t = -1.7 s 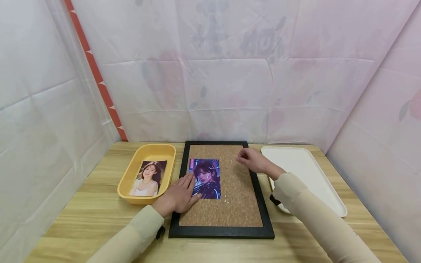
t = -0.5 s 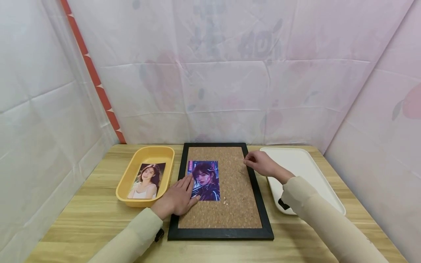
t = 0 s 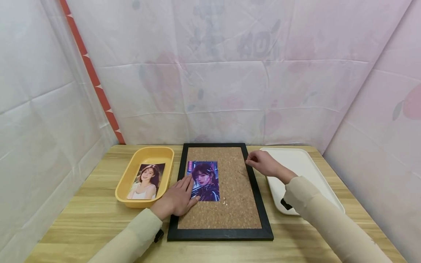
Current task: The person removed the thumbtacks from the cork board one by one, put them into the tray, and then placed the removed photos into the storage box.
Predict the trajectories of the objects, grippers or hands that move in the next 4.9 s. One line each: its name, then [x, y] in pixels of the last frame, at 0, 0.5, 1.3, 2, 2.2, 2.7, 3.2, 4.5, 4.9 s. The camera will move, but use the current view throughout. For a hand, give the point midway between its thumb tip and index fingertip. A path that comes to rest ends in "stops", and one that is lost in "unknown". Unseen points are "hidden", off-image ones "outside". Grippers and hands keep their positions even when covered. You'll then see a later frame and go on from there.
small metal thumbtack: [246, 162] [250, 163] [252, 163] [254, 164] [256, 164] [259, 164] [261, 166] [272, 167] [276, 167]
right hand: [252, 163] [256, 164] [258, 164] [260, 165] [261, 165] [265, 166] [267, 168] [277, 169] [281, 169]

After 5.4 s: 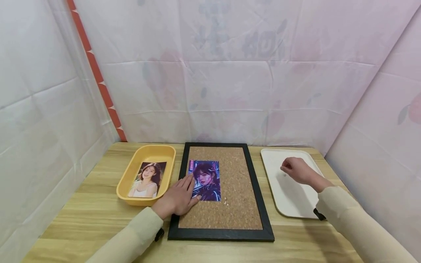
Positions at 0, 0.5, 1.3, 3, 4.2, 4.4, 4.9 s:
small metal thumbtack: [281, 168] [284, 168] [286, 171] [288, 174] [288, 176] stops
right hand: [287, 170] [291, 171] [293, 174] [296, 178] stops

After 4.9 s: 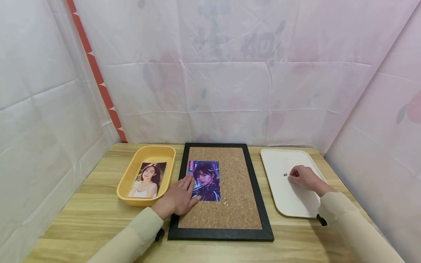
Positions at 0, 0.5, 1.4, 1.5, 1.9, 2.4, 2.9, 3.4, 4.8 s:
right hand: [296, 179] [293, 172] [260, 161] [258, 161] [250, 163] [242, 166] [232, 169] [226, 173] [222, 174]

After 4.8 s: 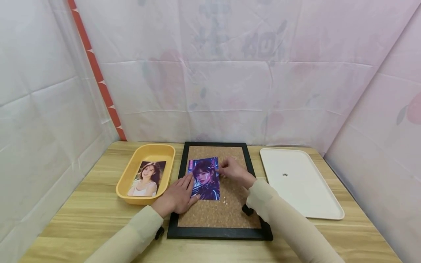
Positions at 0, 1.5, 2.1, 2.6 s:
left hand: [200, 189] [204, 191] [192, 187] [175, 187]

